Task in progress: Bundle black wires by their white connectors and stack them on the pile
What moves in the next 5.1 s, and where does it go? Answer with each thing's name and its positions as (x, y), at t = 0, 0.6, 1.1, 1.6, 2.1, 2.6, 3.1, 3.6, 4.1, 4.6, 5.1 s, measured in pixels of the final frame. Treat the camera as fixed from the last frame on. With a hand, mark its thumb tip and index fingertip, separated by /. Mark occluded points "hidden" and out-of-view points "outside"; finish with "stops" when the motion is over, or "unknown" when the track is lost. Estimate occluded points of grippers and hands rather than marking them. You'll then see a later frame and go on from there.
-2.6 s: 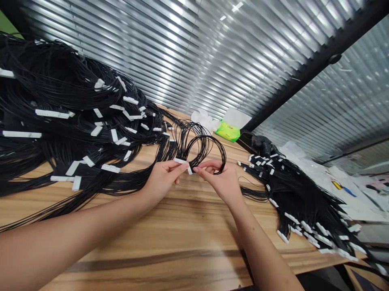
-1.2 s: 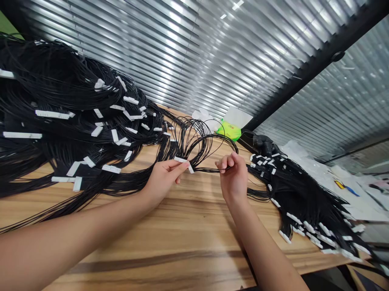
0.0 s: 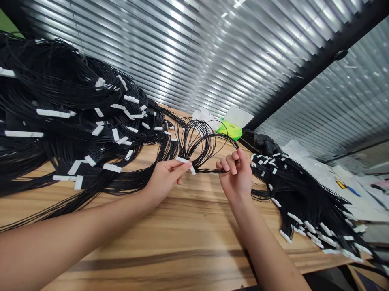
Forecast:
right hand: (240, 146)/(234, 158) (231, 148)/(228, 148) (241, 151)/(238, 157) (225, 148)/(222, 155) (234, 150)/(238, 166) (240, 146)/(242, 167) (232, 146)/(232, 155) (232, 146)/(233, 156) (234, 146)/(239, 165) (230, 148)/(233, 162) (229, 146)/(225, 157)

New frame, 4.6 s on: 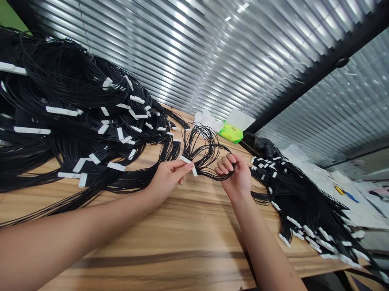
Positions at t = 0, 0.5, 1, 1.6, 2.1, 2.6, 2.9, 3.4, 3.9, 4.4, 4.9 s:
right hand: (232, 150)/(235, 164) (231, 149)/(228, 159) (234, 149)/(232, 159) (284, 172)/(245, 182) (222, 152)/(211, 160) (215, 156)/(215, 160) (217, 157)/(217, 163) (209, 158)/(207, 158) (228, 148)/(215, 152) (222, 150)/(224, 159) (212, 177)/(210, 190)

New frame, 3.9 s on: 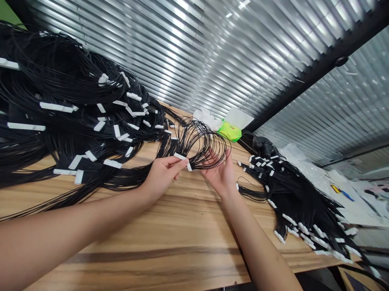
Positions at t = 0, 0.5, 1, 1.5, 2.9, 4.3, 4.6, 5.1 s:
black wire harness with white connectors: (202, 145) (202, 147) (200, 144) (210, 149) (177, 156) (190, 143) (184, 145) (201, 139)
left hand: (190, 160)/(189, 166) (191, 161)/(190, 166) (188, 157)/(187, 165) (197, 175)/(197, 181) (183, 174)/(198, 157) (194, 163)/(195, 171) (191, 162)/(190, 173) (185, 151)/(200, 161)
right hand: (225, 147)/(213, 151) (220, 149)/(221, 157) (208, 175)/(206, 187) (197, 162)/(188, 164) (195, 171)/(189, 173) (199, 160)/(193, 166) (193, 162)/(187, 173) (210, 153)/(206, 158)

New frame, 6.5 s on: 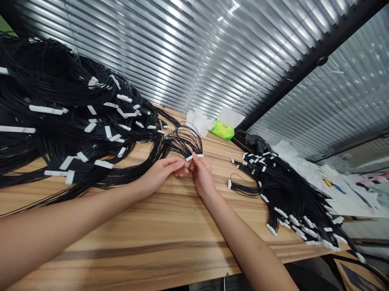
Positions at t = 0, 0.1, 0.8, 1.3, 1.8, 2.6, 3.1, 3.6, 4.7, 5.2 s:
black wire harness with white connectors: (185, 141) (185, 141) (190, 138) (189, 138) (185, 138) (181, 143) (181, 144) (181, 143) (193, 138) outside
left hand: (185, 162)/(188, 168) (187, 165)/(187, 169) (173, 148)/(175, 156) (177, 152)/(177, 156) (180, 155)/(178, 157) (179, 153)/(176, 156) (185, 161)/(179, 154) (179, 154)/(178, 155) (179, 158)/(180, 157) (178, 163)/(178, 162)
right hand: (193, 153)/(191, 162) (193, 154)/(191, 163) (195, 155)/(192, 163) (196, 154)/(193, 162) (191, 156)/(190, 166) (190, 156)/(188, 164) (192, 156)/(190, 162) (192, 156)/(190, 163) (199, 151)/(199, 158) (113, 4)/(113, 21)

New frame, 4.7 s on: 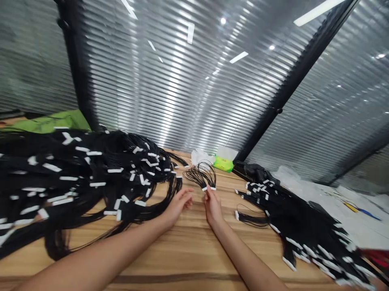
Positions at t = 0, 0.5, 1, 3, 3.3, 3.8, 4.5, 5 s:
black wire harness with white connectors: (202, 175) (158, 108) (125, 146) hidden hidden hidden hidden hidden
black wire harness with white connectors: (252, 220) (252, 220) hidden (254, 170) (211, 161) (192, 172) (186, 179) (196, 176)
left hand: (194, 193)/(194, 192) (193, 197)/(193, 197) (194, 197)/(195, 197) (243, 168)/(238, 175) (206, 171)/(200, 173) (179, 175)/(184, 175) (175, 172)/(180, 174) (191, 186)/(188, 189)
right hand: (208, 185)/(208, 191) (160, 122)/(158, 127) (125, 152)/(124, 159) unknown

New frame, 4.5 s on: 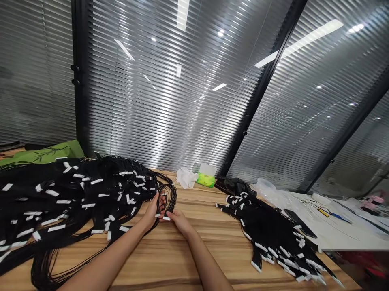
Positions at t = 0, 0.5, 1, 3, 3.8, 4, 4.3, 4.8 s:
black wire harness with white connectors: (169, 196) (177, 193) (179, 195) (163, 207) (166, 205) (171, 193) (174, 191) (176, 195)
left hand: (160, 191)/(165, 193) (172, 203)/(171, 206) (170, 206)/(171, 206) (168, 213)/(173, 210) (173, 214)/(173, 212) unknown
right hand: (166, 210)/(161, 213) (180, 201)/(175, 201) (174, 205)/(170, 205) (164, 227)/(164, 213) (173, 214)/(171, 213) (177, 208)/(172, 213) (176, 206)/(172, 210) (177, 208)/(174, 215)

